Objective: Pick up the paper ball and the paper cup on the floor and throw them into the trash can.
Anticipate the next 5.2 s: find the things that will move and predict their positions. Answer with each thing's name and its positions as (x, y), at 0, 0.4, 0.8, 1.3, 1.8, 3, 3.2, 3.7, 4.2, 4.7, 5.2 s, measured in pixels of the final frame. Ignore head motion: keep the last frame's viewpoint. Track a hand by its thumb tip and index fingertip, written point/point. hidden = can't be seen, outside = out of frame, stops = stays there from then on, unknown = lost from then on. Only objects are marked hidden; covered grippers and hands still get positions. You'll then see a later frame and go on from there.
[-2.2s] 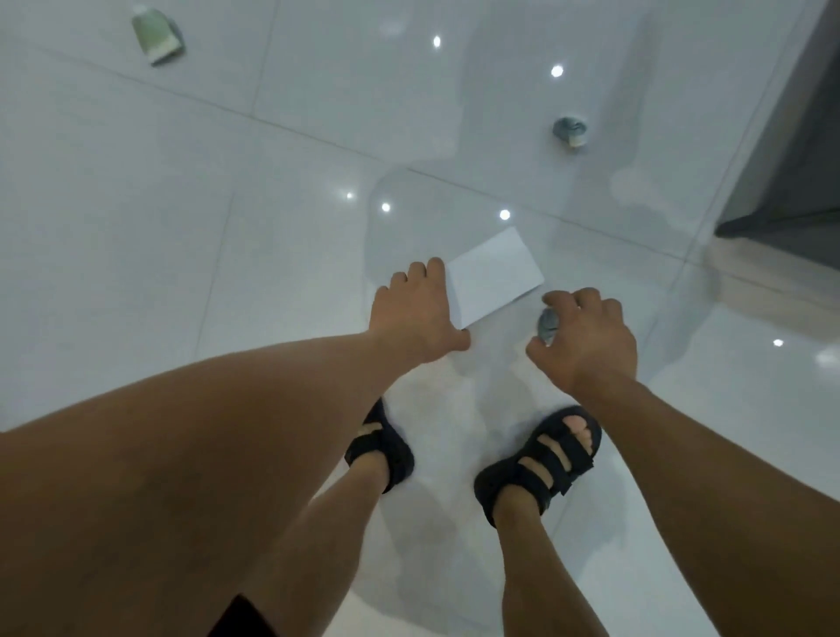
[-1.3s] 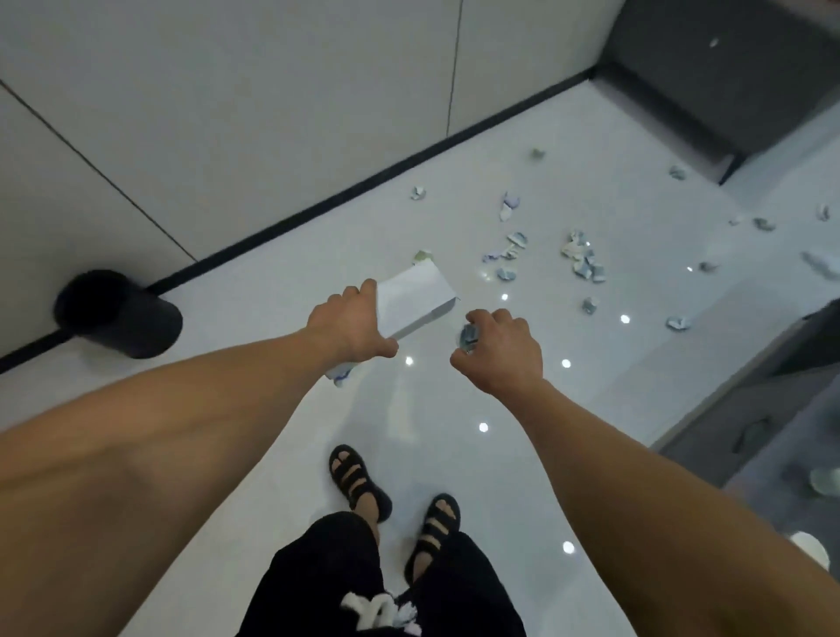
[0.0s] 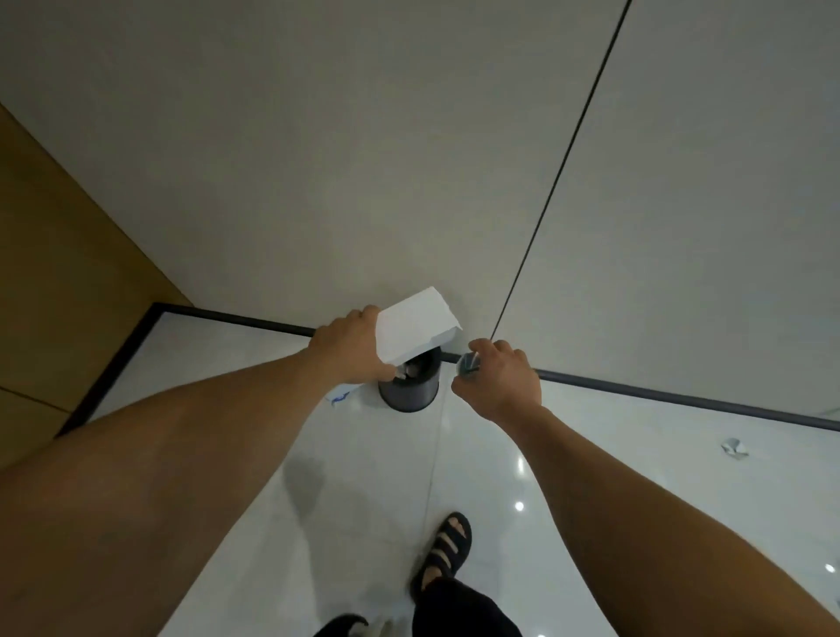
white cardboard box: (407, 330) (419, 284) (422, 310) (417, 351) (417, 351) hidden hidden hidden hidden hidden hidden
crumpled blue-grey paper cup: (469, 364) (458, 309) (428, 332) (428, 360) (402, 339) hidden hidden hidden hidden hidden hidden
left hand: (396, 376)/(375, 324) (408, 312)/(400, 273) (407, 328)/(407, 303) (404, 354)/(405, 328) (394, 341)/(393, 321) (630, 458)/(666, 418) (778, 617)/outside outside outside outside outside
right hand: (462, 377)/(470, 347) (449, 314)/(461, 295) (420, 331)/(434, 323) (419, 361)/(432, 354) (403, 347)/(420, 336) (652, 508)/(720, 520) outside outside outside outside outside

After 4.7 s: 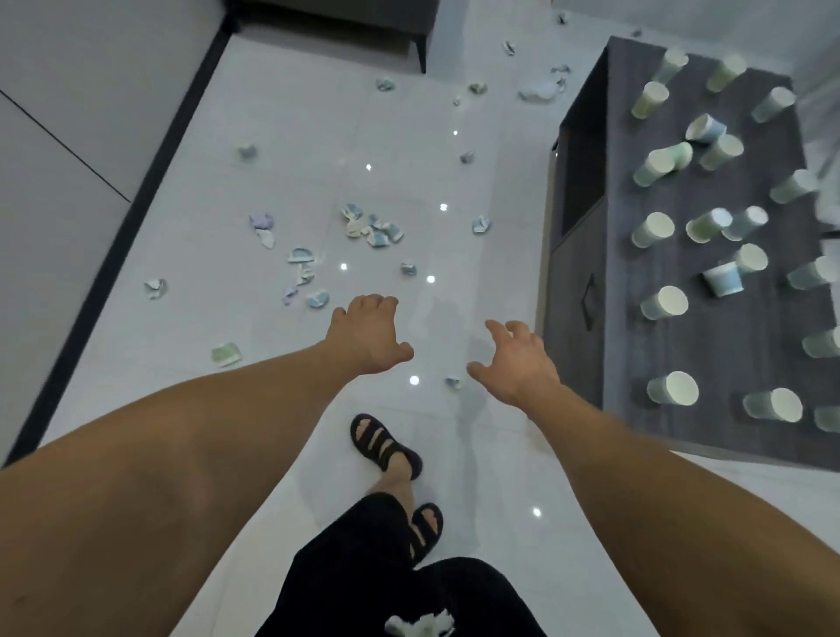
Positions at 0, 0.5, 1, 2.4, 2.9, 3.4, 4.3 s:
crumpled blue-white paper cup: (453, 382) (453, 382) (449, 383) (209, 387) (194, 382) (206, 409) outside
flattened green paper cup: (226, 355) (226, 355) (226, 355) (226, 355) (226, 355) (230, 369) outside
left hand: (409, 343)/(391, 297) (404, 353)/(387, 332) (434, 375)/(418, 362) (211, 381)/(189, 378) (190, 376)/(171, 378) (202, 405)/(186, 407) outside
right hand: (472, 360)/(492, 317) (455, 346)/(460, 326) (450, 385)/(446, 371) (232, 349)/(221, 327) (215, 353)/(195, 337) (235, 373)/(221, 364) outside

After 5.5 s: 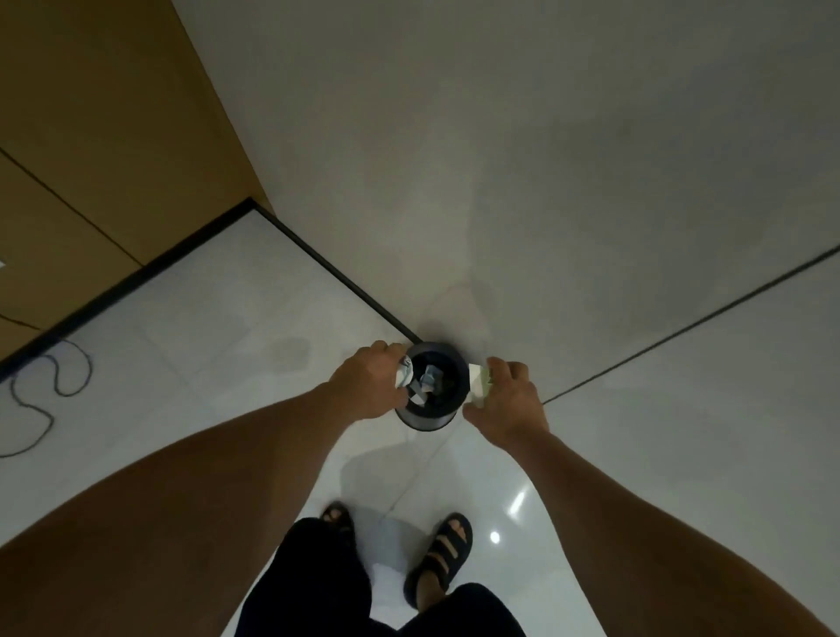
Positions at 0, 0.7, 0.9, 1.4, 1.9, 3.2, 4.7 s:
crumpled blue-white paper cup: (404, 373) (412, 361) (423, 368) hidden hidden hidden hidden
flattened green paper cup: (480, 381) (433, 374) (438, 373) hidden hidden hidden hidden
left hand: (407, 392)/(401, 352) (410, 367)/(417, 345) (421, 376)/(430, 346) (432, 344)/(448, 311) (483, 343)/(524, 311) unknown
right hand: (465, 406)/(489, 359) (419, 381)/(444, 361) (424, 379)/(451, 362) (448, 369)/(480, 356) (504, 402)/(562, 407) unknown

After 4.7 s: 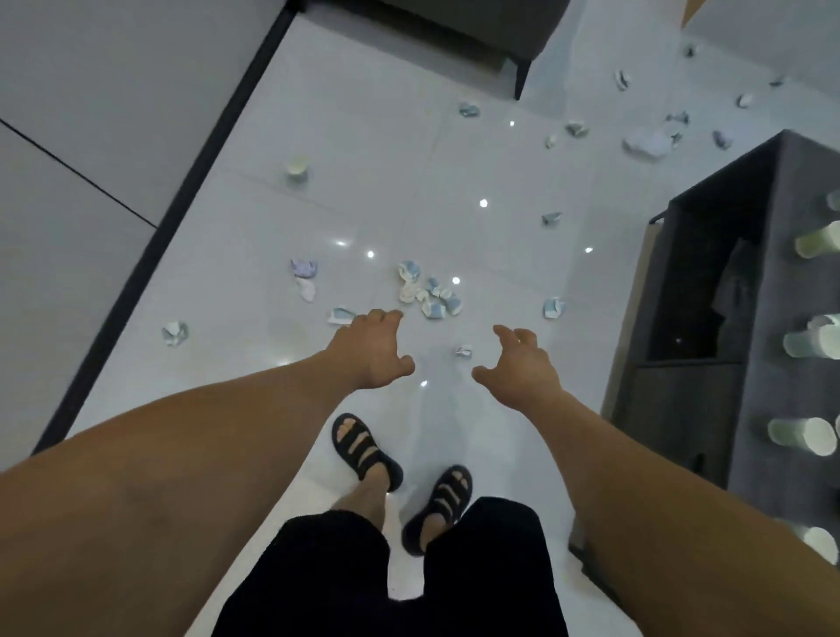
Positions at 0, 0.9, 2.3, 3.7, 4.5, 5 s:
crumpled grey-white paper cup: (462, 351) (462, 351) (339, 405) outside hidden hidden
flattened blue paper cup: (353, 373) (353, 373) (361, 393) outside hidden hidden
left hand: (411, 356)/(396, 307) (448, 366)/(437, 347) (344, 408)/(333, 397) outside unknown
right hand: (477, 367)/(498, 325) (465, 360)/(463, 337) (362, 399)/(354, 386) outside unknown

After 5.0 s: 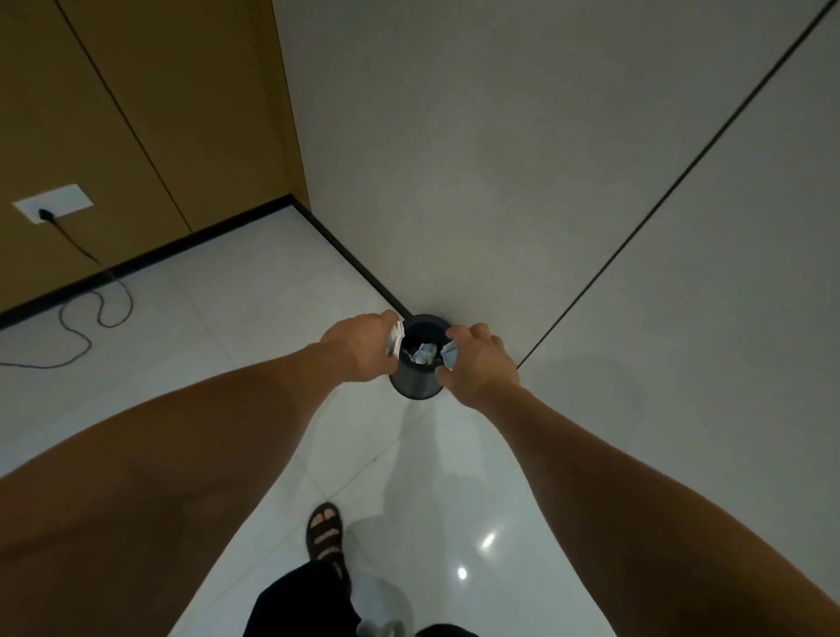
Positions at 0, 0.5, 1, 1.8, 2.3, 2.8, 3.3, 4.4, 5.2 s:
crumpled grey-white paper cup: (395, 338) (412, 247) (427, 300) (426, 317) hidden hidden hidden hidden hidden
flattened blue paper cup: (449, 353) (451, 279) (444, 314) hidden hidden hidden hidden hidden hidden
left hand: (392, 355)/(392, 323) (407, 261)/(411, 241) (424, 307)/(427, 296) (411, 318)/(424, 303) (449, 282)/(472, 270) (562, 454)/(619, 450) outside outside outside
right hand: (440, 364)/(452, 329) (440, 283)/(455, 263) (439, 315)/(449, 304) (428, 325)/(447, 317) (464, 310)/(495, 311) (573, 534)/(636, 567) outside outside outside

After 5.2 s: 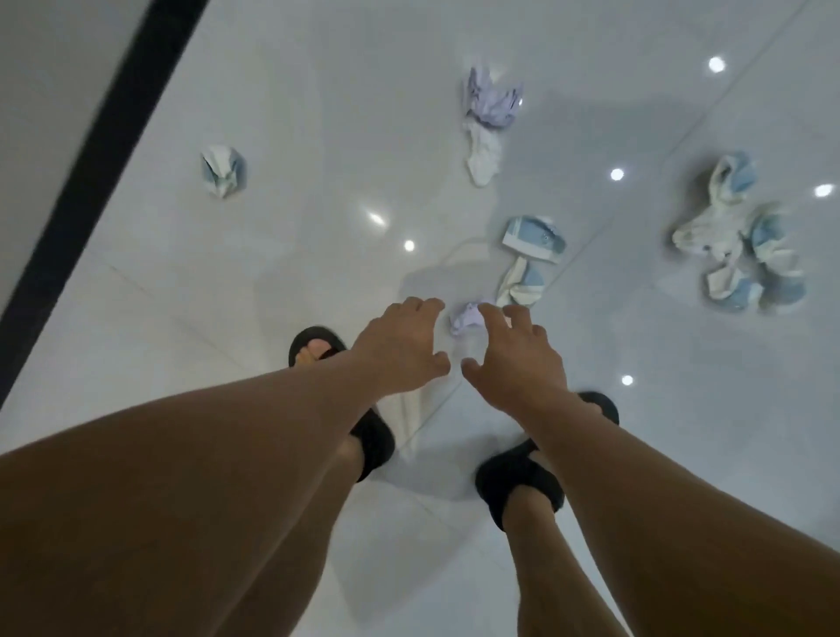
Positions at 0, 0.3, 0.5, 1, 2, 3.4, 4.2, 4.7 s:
small purple paper ball: (466, 318) (466, 318) (451, 325) (439, 316) (247, 266) hidden hidden outside
crushed cream and blue paper cup: (521, 282) (521, 282) (521, 282) (521, 282) (398, 309) hidden hidden outside
left hand: (448, 351)/(439, 295) (434, 339)/(431, 293) (422, 340)/(419, 295) (432, 308)/(440, 293) (237, 270)/(249, 260) unknown
right hand: (465, 356)/(482, 302) (460, 328)/(458, 297) (460, 324)/(464, 311) (456, 326)/(471, 285) (354, 344)/(379, 288) unknown

